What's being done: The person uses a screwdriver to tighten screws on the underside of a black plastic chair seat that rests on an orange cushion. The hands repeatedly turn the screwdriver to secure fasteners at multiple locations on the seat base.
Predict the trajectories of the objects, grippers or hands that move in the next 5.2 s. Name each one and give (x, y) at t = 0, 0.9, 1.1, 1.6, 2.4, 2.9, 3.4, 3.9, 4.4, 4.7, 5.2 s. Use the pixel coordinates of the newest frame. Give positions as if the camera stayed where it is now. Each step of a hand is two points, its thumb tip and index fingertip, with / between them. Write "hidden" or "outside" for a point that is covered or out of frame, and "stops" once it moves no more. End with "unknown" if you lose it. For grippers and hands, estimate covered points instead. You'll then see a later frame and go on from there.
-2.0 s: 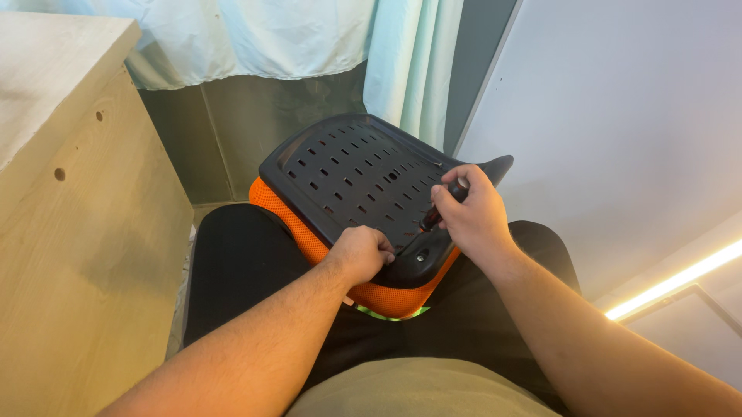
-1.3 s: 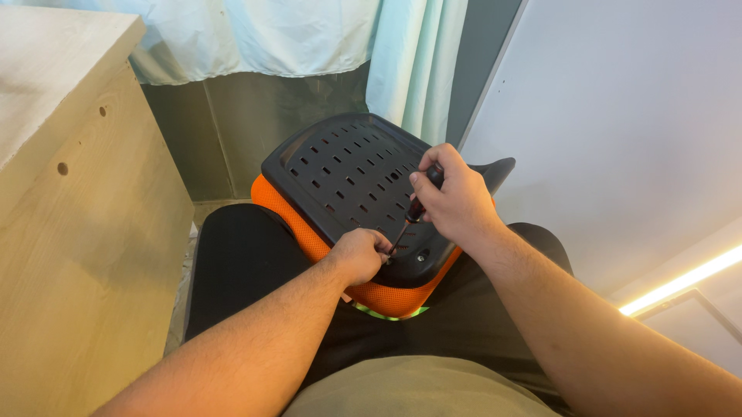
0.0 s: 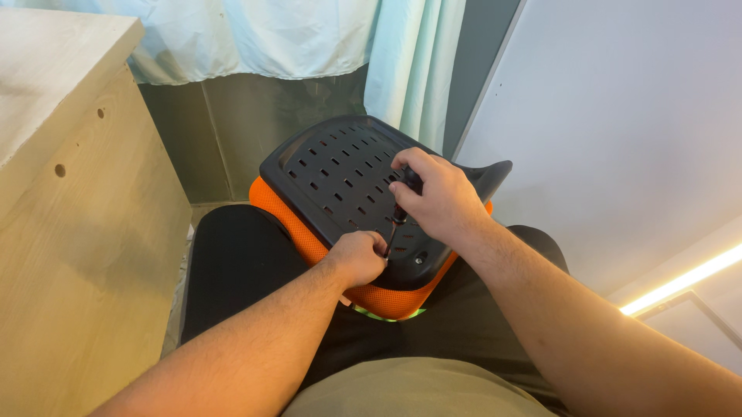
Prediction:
dark red-handled screwdriver: (400, 213) (400, 210) (398, 214) (403, 209) (405, 201) stops
left hand: (389, 262)/(386, 256) (389, 261)/(380, 257) (391, 259)/(391, 252) (395, 259)/(394, 250) (404, 219)/(404, 212) stops
right hand: (398, 189)/(401, 168) (404, 177)/(392, 142) (397, 192)/(393, 169) (405, 176)/(400, 149) (426, 161)/(409, 163) (420, 167)/(405, 166) (426, 163)/(406, 165) (415, 162)/(412, 167) (423, 160)/(407, 165) (417, 163)/(414, 167) (425, 166)/(408, 165)

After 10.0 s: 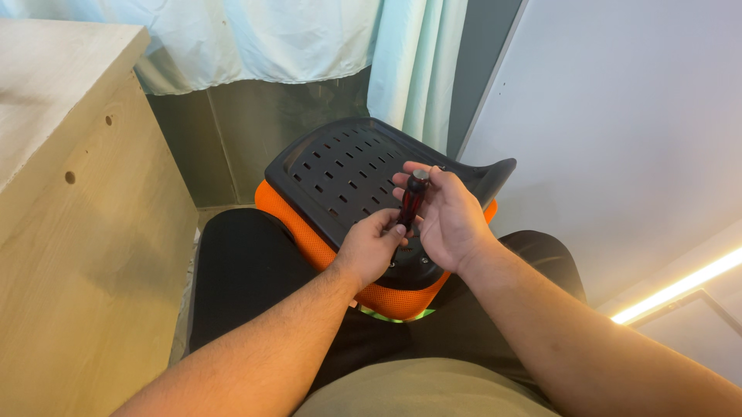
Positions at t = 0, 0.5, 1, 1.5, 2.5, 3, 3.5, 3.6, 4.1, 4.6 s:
dark red-handled screwdriver: (409, 206) (405, 209) (404, 207) (411, 210) (420, 205) (441, 189) (433, 186) (440, 185) (456, 195) (430, 204)
black perforated plastic chair panel: (373, 189) (373, 189) (373, 189) (373, 189) (364, 188) (368, 181) (368, 164) (370, 165) (384, 161) (390, 165)
orange cushioned swivel chair seat: (364, 227) (364, 227) (364, 227) (364, 227) (360, 225) (371, 219) (374, 211) stops
left hand: (407, 228)/(411, 220) (407, 231)/(407, 222) (406, 231)/(408, 223) (407, 238)/(404, 224) (433, 277)/(392, 213) (383, 250)/(375, 225) (342, 206)/(349, 189) (328, 204)/(334, 184) (402, 226)/(392, 177) (382, 206)/(365, 183)
right hand: (434, 175)/(411, 172) (417, 177)/(421, 178) (424, 175)/(408, 173) (417, 175)/(408, 169) (416, 186)/(425, 185) (431, 194)/(434, 175) (436, 193)/(439, 171) (439, 193)/(444, 175) (452, 198)/(460, 182) (433, 205)/(436, 192)

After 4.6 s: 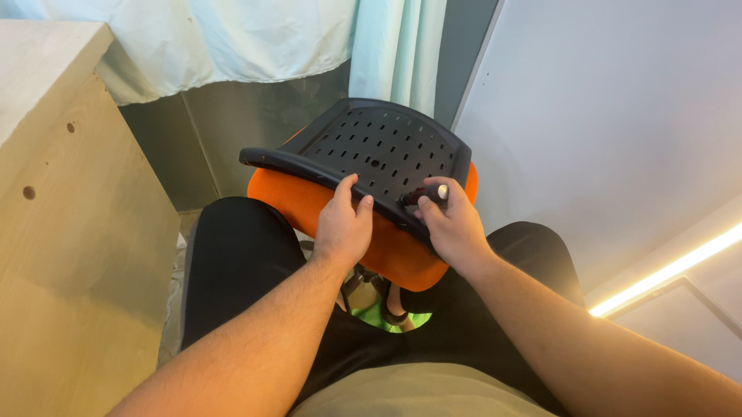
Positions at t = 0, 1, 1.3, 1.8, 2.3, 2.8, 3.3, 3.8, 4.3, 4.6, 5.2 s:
dark red-handled screwdriver: (420, 197) (413, 214) (432, 217) (434, 223) (439, 224) (417, 213) (388, 189) (410, 202) (448, 208) (452, 209) (446, 209)
left hand: (370, 201)/(352, 178) (364, 210)/(336, 209) (370, 203)/(337, 165) (400, 262)/(389, 262) (396, 261)/(385, 264) (395, 226)/(394, 220) (397, 204)/(384, 204) (405, 226)/(390, 226) (382, 262)/(384, 257) (377, 268)/(379, 269) (383, 255)/(380, 258)
right hand: (422, 198)/(425, 185) (427, 209)/(426, 203) (446, 199)/(446, 203) (446, 206)/(450, 206) (454, 206)/(458, 208) (437, 211)/(422, 192) (407, 257)/(399, 242) (410, 232)/(402, 210) (435, 210)/(441, 199) (436, 214)/(461, 193) (430, 213)/(451, 194)

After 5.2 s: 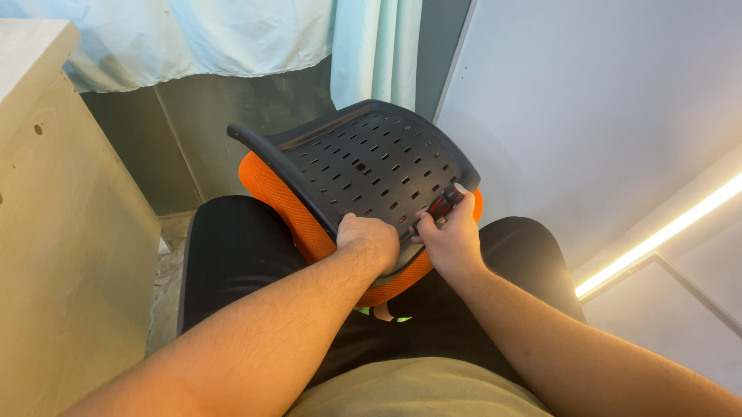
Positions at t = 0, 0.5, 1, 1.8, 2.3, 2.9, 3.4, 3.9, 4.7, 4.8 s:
dark red-handled screwdriver: (438, 208) (430, 209) (414, 210) (412, 213) stops
left hand: (376, 256)/(373, 259) (381, 256)/(372, 261) (402, 252)/(387, 253) (412, 231)/(409, 217) (408, 230)/(407, 213) (410, 233)/(408, 218) stops
right hand: (423, 213)/(443, 193) (419, 215)/(434, 190) (406, 222)/(410, 177) (426, 190)/(407, 176) (427, 188)/(413, 178) (422, 189)/(407, 177) (423, 188)/(406, 180) (419, 193)/(413, 179) (418, 186)/(407, 175) (415, 190)/(406, 179)

